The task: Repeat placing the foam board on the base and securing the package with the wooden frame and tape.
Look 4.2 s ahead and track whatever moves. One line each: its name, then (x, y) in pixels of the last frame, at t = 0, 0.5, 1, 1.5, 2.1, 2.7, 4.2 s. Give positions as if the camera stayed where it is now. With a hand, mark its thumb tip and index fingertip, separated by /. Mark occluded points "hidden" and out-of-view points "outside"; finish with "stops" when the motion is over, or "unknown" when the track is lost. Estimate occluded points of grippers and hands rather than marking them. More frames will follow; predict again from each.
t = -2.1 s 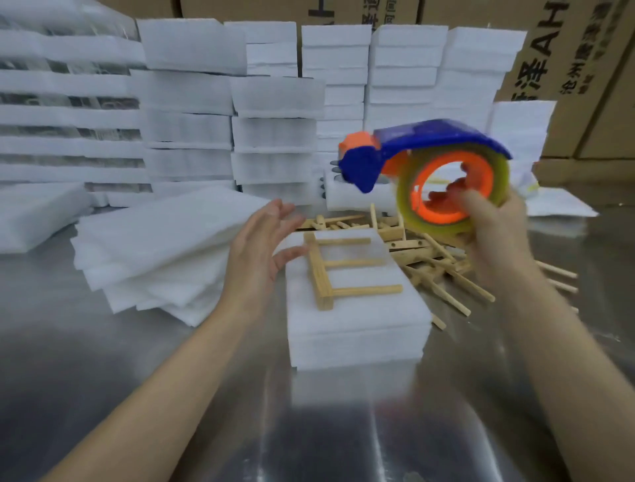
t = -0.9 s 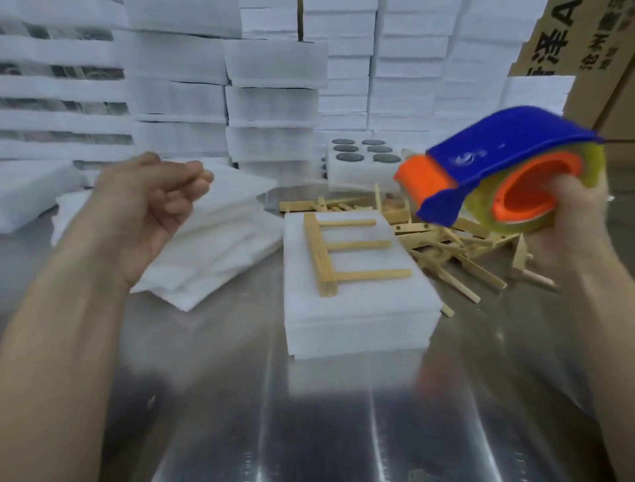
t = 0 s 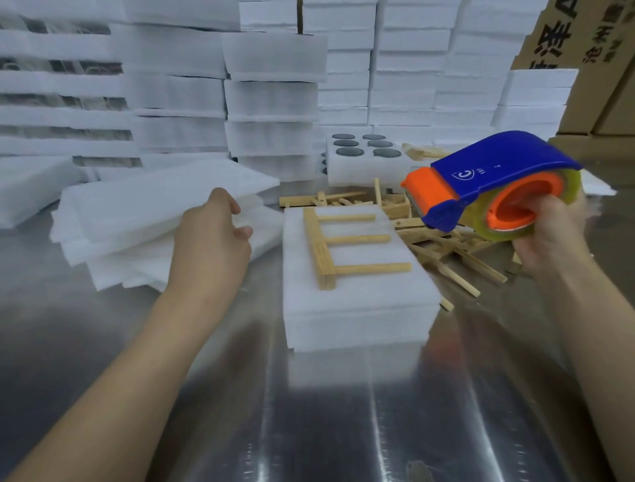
blue and orange tape dispenser: (499, 186) (496, 187) (487, 193) (515, 210) (512, 214) (526, 206) hidden
three-peg wooden frame: (340, 244) (340, 244) (340, 244) (355, 257) (348, 255) (330, 240) (330, 240)
left hand: (238, 222)/(233, 209) (277, 272)/(273, 243) (356, 195)/(350, 201) (369, 207)/(341, 200) (375, 210)/(343, 198) (432, 226)/(425, 238) unknown
right hand: (509, 191)/(530, 160) (507, 190)/(534, 158) (500, 205)/(526, 168) (532, 218)/(574, 163) (537, 216)/(558, 182) (563, 193)/(576, 169) unknown

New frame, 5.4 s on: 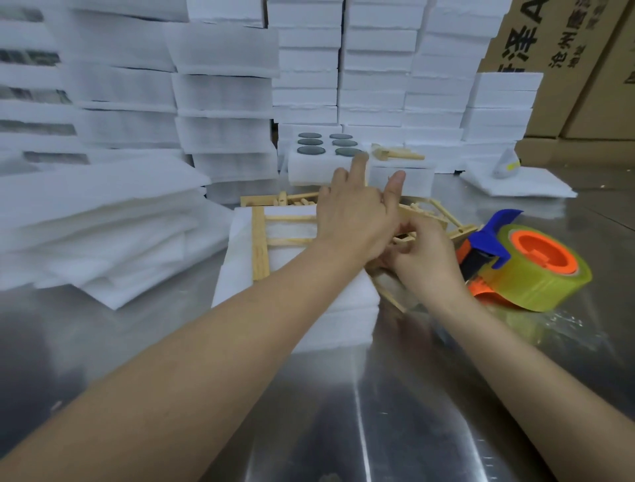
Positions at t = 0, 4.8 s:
white foam block with cover: (298, 273) (397, 134)
left hand: (395, 172)/(371, 189) (227, 234)/(238, 245)
right hand: (388, 248)/(385, 236) (210, 152)/(196, 120)

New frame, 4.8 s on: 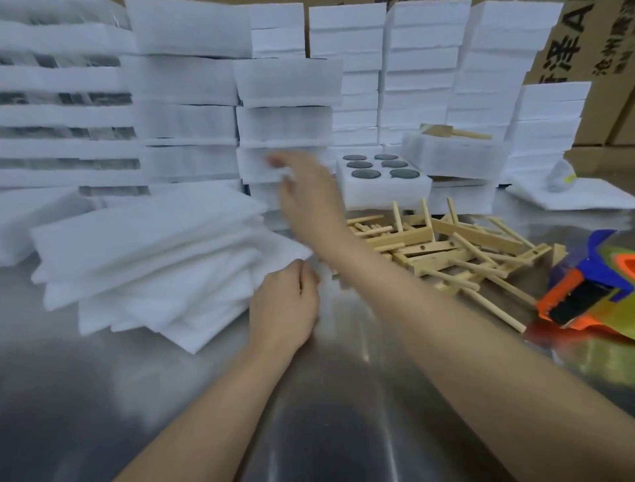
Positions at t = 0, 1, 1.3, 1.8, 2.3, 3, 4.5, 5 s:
foam base holding six cups: (382, 180) (411, 233) (375, 342) (390, 324) (422, 411) stops
thin white foam board: hidden hidden hidden hidden (146, 228) (386, 293) (385, 312) (388, 311)
three-peg wooden frame: hidden hidden hidden (440, 261) (457, 225) (447, 221) (407, 238) (396, 236)
left hand: (301, 267)/(309, 278) (273, 240)/(273, 209) (298, 265)/(316, 258) (326, 287)/(304, 254) (197, 256)/(179, 227) (311, 294)/(323, 300) (327, 283)/(319, 274) (343, 283)/(323, 263)
right hand: (283, 184)/(269, 153) (429, 317)/(418, 238) (358, 423)/(335, 354) (454, 262)/(439, 258) (493, 224)/(479, 210) (508, 218)/(488, 216) (442, 253)/(427, 246) (433, 254)/(419, 247)

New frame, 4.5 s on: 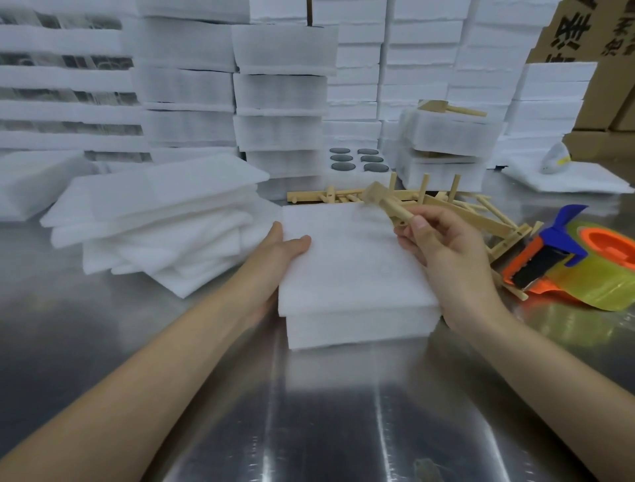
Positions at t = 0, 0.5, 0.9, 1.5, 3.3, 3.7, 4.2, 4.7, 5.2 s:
blue and orange tape dispenser: (577, 260) (577, 260) (577, 260) (577, 260) hidden hidden (459, 175) (437, 181) (458, 165)
thin white foam board: (352, 258) (355, 258) (357, 271) (360, 268) (364, 261) stops
three-peg wooden frame: (390, 207) (381, 205) (351, 224) (350, 238) stops
left hand: (310, 241)/(303, 232) (324, 241)/(308, 224) (320, 246)/(301, 216) (312, 243)/(301, 236) unknown
right hand: (415, 216)/(401, 208) (407, 217)/(395, 210) (376, 244)/(367, 239) (391, 238)/(380, 218) unknown

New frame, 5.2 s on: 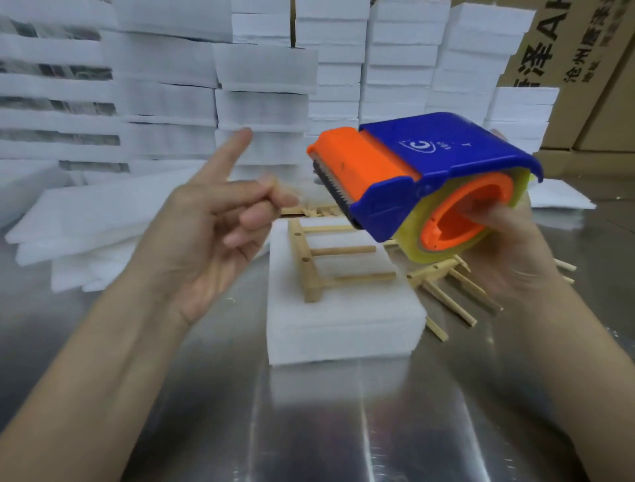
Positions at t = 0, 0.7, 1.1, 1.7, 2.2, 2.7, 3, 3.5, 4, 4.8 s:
blue and orange tape dispenser: (432, 184) (473, 188) (472, 199) (470, 214) (466, 220) (466, 223) (462, 224) (460, 235) (529, 227) (519, 227)
three-peg wooden frame: (325, 254) (325, 254) (325, 254) (325, 254) (325, 254) (325, 254) (325, 254) (347, 263) (326, 269) (315, 251)
left hand: (275, 198)/(273, 135) (204, 183)/(97, 136) (227, 200)/(104, 159) (247, 235)/(181, 191) (265, 262)/(239, 229) (276, 294)/(283, 270) (249, 254)/(264, 221) (359, 231)/(344, 212) (362, 242)/(350, 214) (432, 239)/(431, 245)
right hand: (455, 207)/(465, 148) (487, 197)/(508, 154) (483, 208)/(502, 167) (484, 220)/(500, 185) (486, 233)/(495, 192) (486, 235)/(495, 194) (483, 234)/(493, 195) (488, 254)/(487, 195) (548, 231)/(561, 191) (554, 232)/(551, 183)

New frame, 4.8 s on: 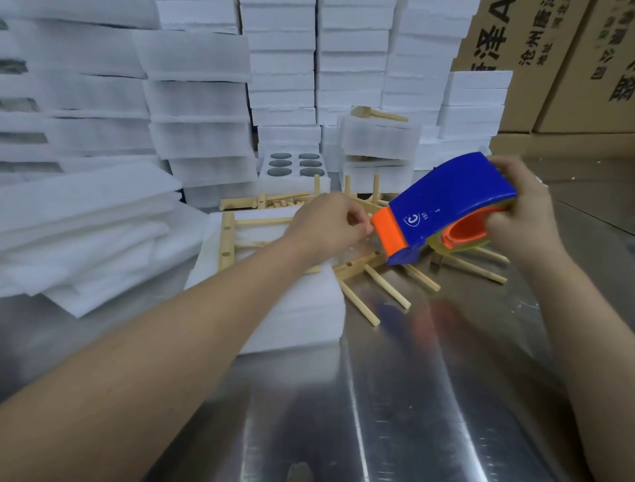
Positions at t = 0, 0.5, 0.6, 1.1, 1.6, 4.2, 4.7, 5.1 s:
blue and orange tape dispenser: (446, 209) (459, 177) (501, 164) (460, 210) (454, 220) stops
foam base holding six cups: (290, 328) (290, 328) (290, 328) (290, 328) (290, 328) (248, 321) (272, 347) (247, 298)
thin white foam board: (273, 258) (273, 258) (273, 258) (273, 258) (273, 258) (247, 236) (272, 255) (239, 235)
three-peg wooden frame: (246, 244) (246, 244) (246, 244) (246, 244) (246, 244) (227, 216) (255, 240) (223, 207)
left hand: (368, 225)/(367, 231) (372, 210)/(375, 217) (370, 210)/(372, 217) (366, 175)/(372, 225) (367, 172)/(372, 224) (184, 183)/(215, 186) (213, 208)/(232, 207) (160, 199)/(222, 201)
right hand: (484, 213)/(474, 164) (477, 192)/(506, 149) (519, 188)/(555, 142) (479, 199)/(482, 219) (500, 188)/(516, 175) (302, 233)/(295, 222) (320, 204)/(288, 223) (266, 304)/(229, 235)

